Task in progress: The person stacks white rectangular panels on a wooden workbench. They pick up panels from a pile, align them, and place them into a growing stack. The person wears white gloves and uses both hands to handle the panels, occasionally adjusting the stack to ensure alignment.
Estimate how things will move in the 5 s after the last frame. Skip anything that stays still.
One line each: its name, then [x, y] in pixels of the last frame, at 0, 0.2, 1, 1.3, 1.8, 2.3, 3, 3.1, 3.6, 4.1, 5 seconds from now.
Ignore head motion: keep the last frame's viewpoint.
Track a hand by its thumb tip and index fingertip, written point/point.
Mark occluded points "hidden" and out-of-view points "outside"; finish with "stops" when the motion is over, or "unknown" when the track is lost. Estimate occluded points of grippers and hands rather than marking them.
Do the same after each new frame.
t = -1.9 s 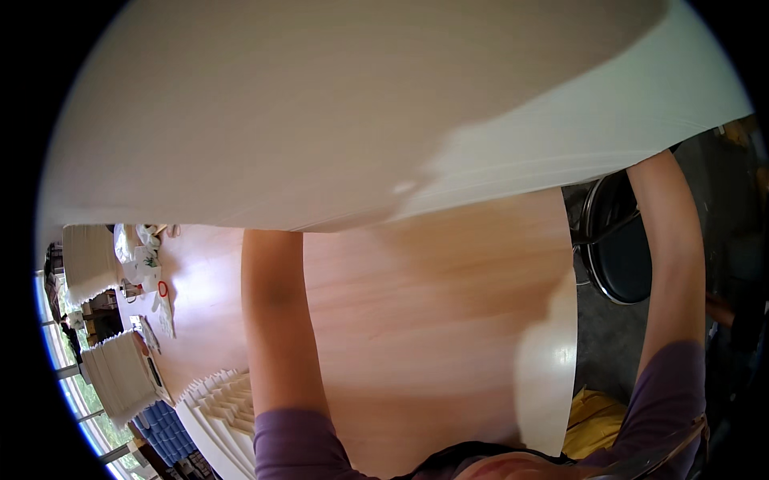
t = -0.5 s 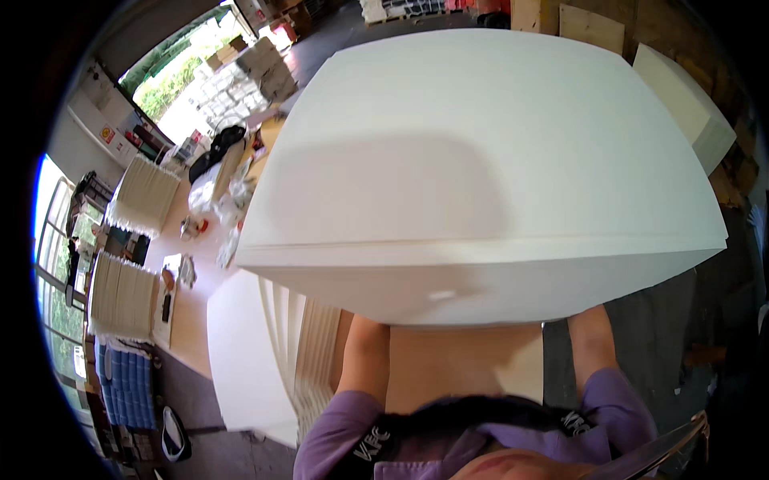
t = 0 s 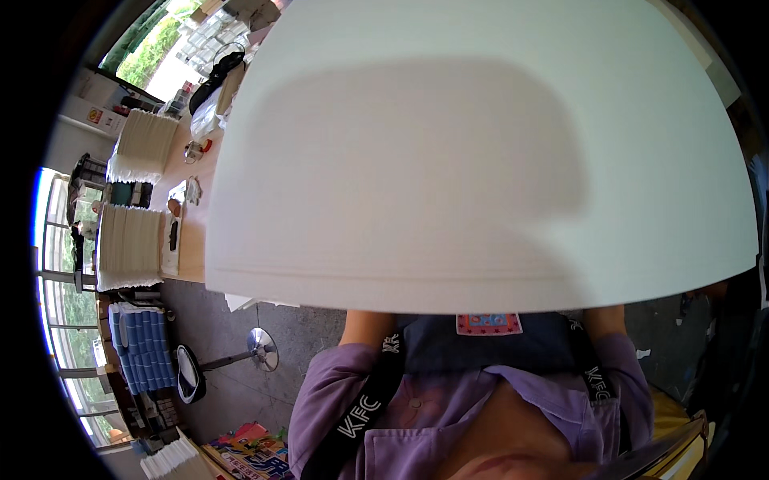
tall stack of white sheets: [469, 180] [492, 156] [512, 183] stops
thin batch of white sheets: hidden hidden [545, 65] [545, 65] [545, 65] [553, 69] [518, 68] [518, 65] [537, 81] [555, 98] [550, 26]
right hand: [579, 218]/[569, 224] [597, 191]/[584, 195] unknown

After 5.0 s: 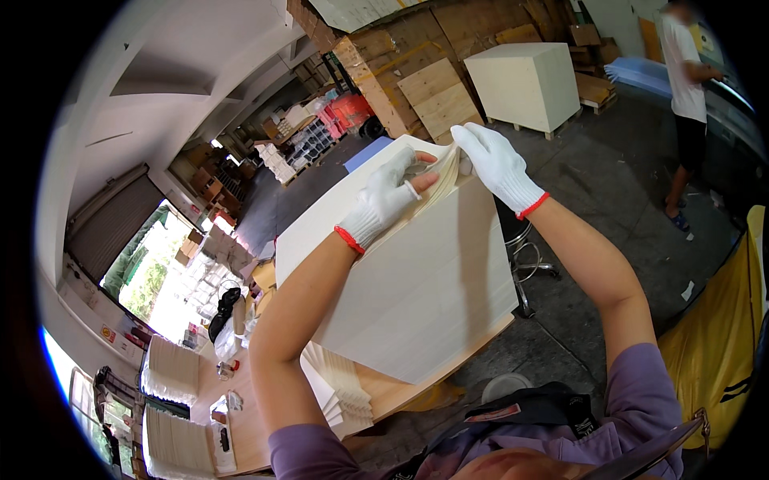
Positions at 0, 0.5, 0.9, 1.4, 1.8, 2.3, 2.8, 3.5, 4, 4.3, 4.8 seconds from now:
right hand: [456, 127]/[464, 149] [459, 130]/[469, 152] [457, 130]/[471, 153] [454, 131]/[467, 154] [454, 131]/[468, 154] [457, 131]/[470, 154] [455, 132]/[467, 156] [472, 126]/[483, 144] [459, 169]/[485, 168] [444, 139]/[459, 153] [459, 132]/[465, 155]

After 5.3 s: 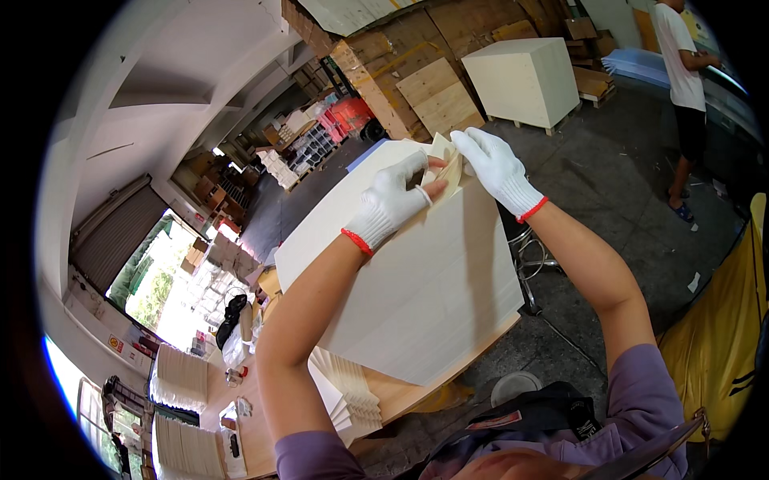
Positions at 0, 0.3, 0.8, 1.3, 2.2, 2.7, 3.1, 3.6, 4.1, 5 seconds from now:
left hand: [435, 184]/[438, 169] [439, 185]/[440, 167] [441, 187]/[440, 166] [440, 184]/[440, 169] [429, 193]/[435, 168] [436, 184]/[436, 162] [444, 188]/[438, 167] [435, 178]/[435, 153] [440, 188]/[439, 166] [439, 180]/[443, 158]
right hand: [455, 132]/[466, 157] [455, 133]/[466, 156] [455, 135]/[469, 158] [455, 136]/[469, 157] [459, 171]/[484, 173] [445, 151]/[458, 154] [458, 136]/[465, 156] [458, 136]/[469, 158] stops

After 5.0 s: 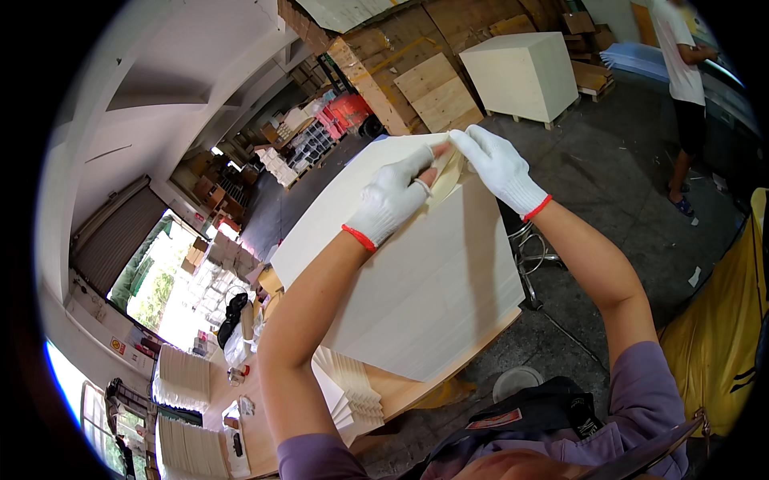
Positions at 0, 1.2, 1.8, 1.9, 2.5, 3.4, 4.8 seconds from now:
left hand: [437, 175]/[441, 153] [427, 192]/[432, 157] [435, 181]/[437, 162] [433, 181]/[436, 160] [439, 187]/[436, 160] [433, 175]/[439, 161] [444, 190]/[445, 166]
right hand: [454, 134]/[469, 154] [469, 149]/[495, 157] [445, 148]/[459, 150] [445, 145]/[460, 151] [459, 134]/[469, 153] stops

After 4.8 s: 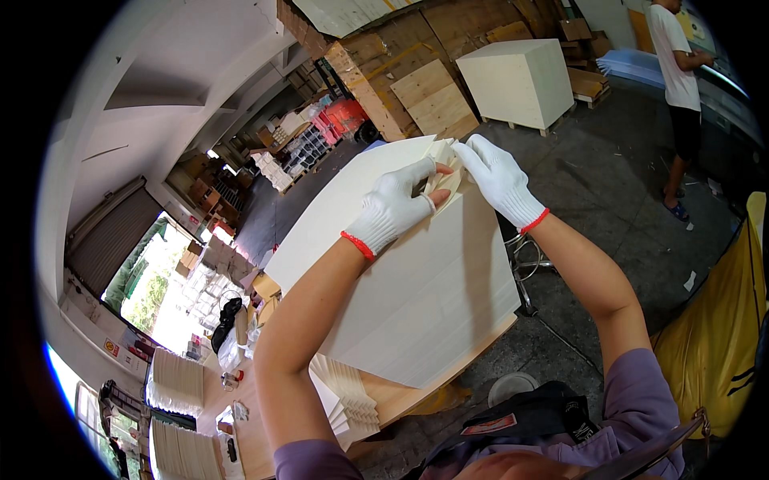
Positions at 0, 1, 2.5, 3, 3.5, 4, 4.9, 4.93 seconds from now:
thin batch of white sheets: [342, 205] [317, 242] [248, 377] [290, 400] stops
left hand: [443, 196]/[444, 172] [406, 232]/[407, 200] [276, 435]/[272, 419] [309, 428]/[307, 427] [317, 462]/[322, 462] [305, 459]/[297, 461] stops
right hand: [457, 144]/[470, 161] [413, 174]/[403, 176] [315, 397]/[308, 373] [322, 408]/[329, 408] [348, 407]/[360, 395] [343, 396]/[347, 387] stops

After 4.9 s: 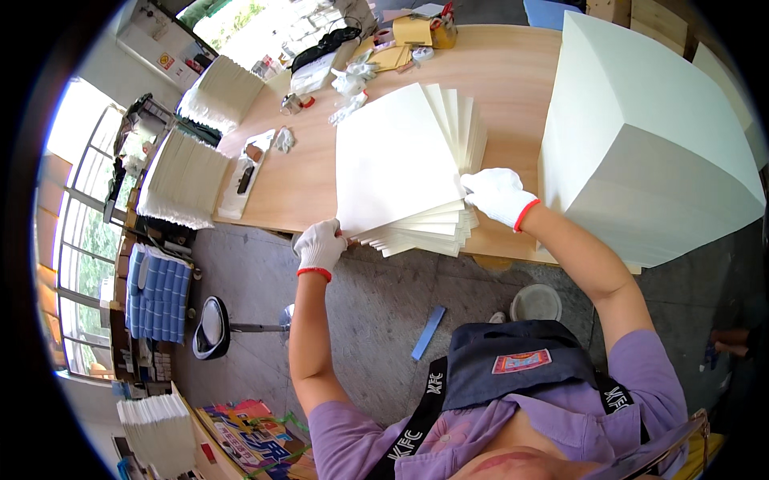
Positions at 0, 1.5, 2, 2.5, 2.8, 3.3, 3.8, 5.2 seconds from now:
thin batch of white sheets: hidden [711, 115] [714, 98] [718, 102] [712, 98] stops
left hand: [345, 241]/[334, 238] [730, 151]/[728, 141] [745, 166]/[746, 147] unknown

